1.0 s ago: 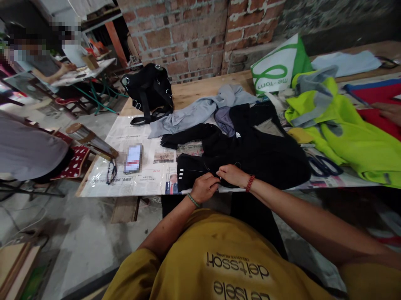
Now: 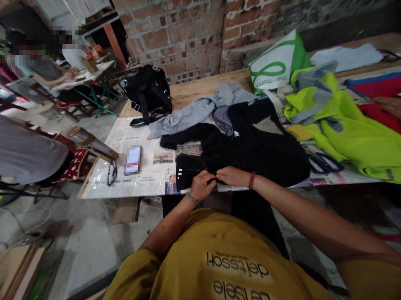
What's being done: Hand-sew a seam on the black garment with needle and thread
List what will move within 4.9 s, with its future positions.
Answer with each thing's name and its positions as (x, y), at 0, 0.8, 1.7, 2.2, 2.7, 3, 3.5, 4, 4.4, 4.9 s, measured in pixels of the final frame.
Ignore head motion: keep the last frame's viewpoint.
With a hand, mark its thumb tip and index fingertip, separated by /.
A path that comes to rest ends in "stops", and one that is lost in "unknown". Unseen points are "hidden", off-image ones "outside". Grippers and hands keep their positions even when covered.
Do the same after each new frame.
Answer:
sewing needle with thread: (216, 176) (216, 178) (221, 183) (222, 187) (221, 186) (222, 186) (220, 189) stops
left hand: (213, 179)/(217, 179) (213, 179)/(216, 178) (215, 183)/(220, 183) (219, 185)/(220, 186) (216, 183)/(218, 181) (217, 183)/(219, 183) (216, 184)/(217, 184) (217, 185)/(218, 185) (217, 185)/(218, 185) (213, 179)/(214, 180)
right hand: (217, 176)/(222, 183) (219, 179)/(219, 181) (223, 183)/(221, 189) (222, 188)/(223, 192) (222, 186)/(222, 189) (221, 187)/(223, 191) stops

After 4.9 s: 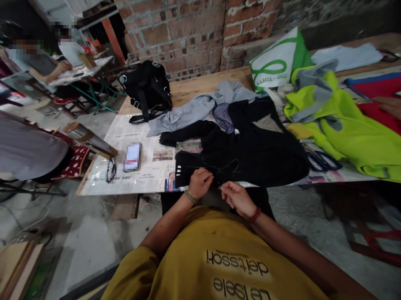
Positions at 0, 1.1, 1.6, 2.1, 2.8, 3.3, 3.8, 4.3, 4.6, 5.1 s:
sewing needle with thread: (219, 187) (219, 184) (218, 183) (231, 181) (211, 161) (211, 157) (211, 160) (215, 166) (209, 166) (202, 167)
right hand: (220, 186)/(222, 190) (220, 185)/(222, 189) (219, 184)/(221, 188) (233, 185)/(230, 186) (216, 159)/(220, 163) (213, 158)/(213, 155) (217, 161)/(215, 157) (220, 165)/(217, 162) (216, 166)/(214, 163) (208, 168)/(204, 163)

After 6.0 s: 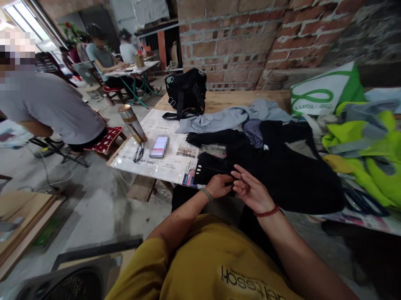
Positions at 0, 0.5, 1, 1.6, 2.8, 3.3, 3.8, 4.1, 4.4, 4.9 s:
black garment: (278, 169) (280, 168) (282, 168) (277, 174) (287, 177) (287, 177) (287, 177) (285, 168) stops
sewing needle with thread: (233, 171) (236, 179) (236, 184) (269, 149) (263, 164) (263, 165) (267, 163) (277, 172) (320, 232) (281, 248)
right hand: (241, 176)/(237, 167) (242, 181)/(238, 179) (241, 188)/(238, 180) (275, 154)/(270, 152) (265, 166)/(259, 166) (266, 167)/(260, 167) (273, 164)/(267, 163) (295, 173)/(289, 171) (371, 243)/(365, 249) (287, 204)/(274, 203)

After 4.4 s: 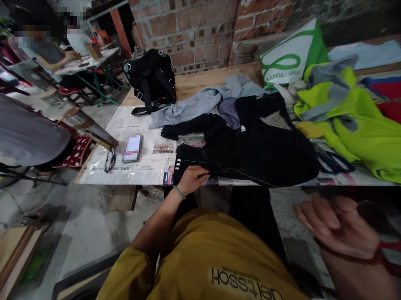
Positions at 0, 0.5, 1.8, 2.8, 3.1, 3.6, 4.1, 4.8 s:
sewing needle with thread: (296, 208) (263, 230) (216, 178) stops
right hand: (343, 210)/(337, 217) (264, 184)/(253, 184) (217, 180)/(213, 184) stops

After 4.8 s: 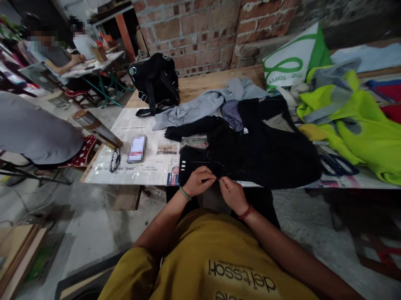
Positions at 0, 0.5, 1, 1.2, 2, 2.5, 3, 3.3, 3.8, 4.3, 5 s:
sewing needle with thread: (218, 178) (218, 177) (218, 177) (217, 177) (218, 178) (218, 177) (215, 170) (238, 160) (215, 171) (218, 167) (219, 167)
right hand: (220, 181)/(217, 185) (220, 180)/(215, 183) (219, 180)/(216, 185) (218, 179)/(216, 185) (218, 182)/(218, 190) (219, 181)/(217, 188) (220, 177)/(216, 179) (241, 162)/(237, 161) (218, 171)/(214, 171) (220, 165)/(218, 169) (221, 164)/(218, 168)

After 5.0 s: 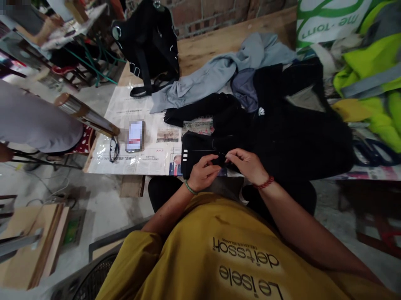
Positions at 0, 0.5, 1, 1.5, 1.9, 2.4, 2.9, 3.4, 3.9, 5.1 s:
right hand: (228, 155)/(225, 159) (228, 155)/(225, 159) (228, 155)/(226, 160) (228, 156)/(226, 160) (225, 163)/(222, 163) (226, 158)/(224, 159) (226, 156)/(224, 157) (226, 153)/(225, 155) (228, 147)/(229, 150) (222, 154)/(222, 148)

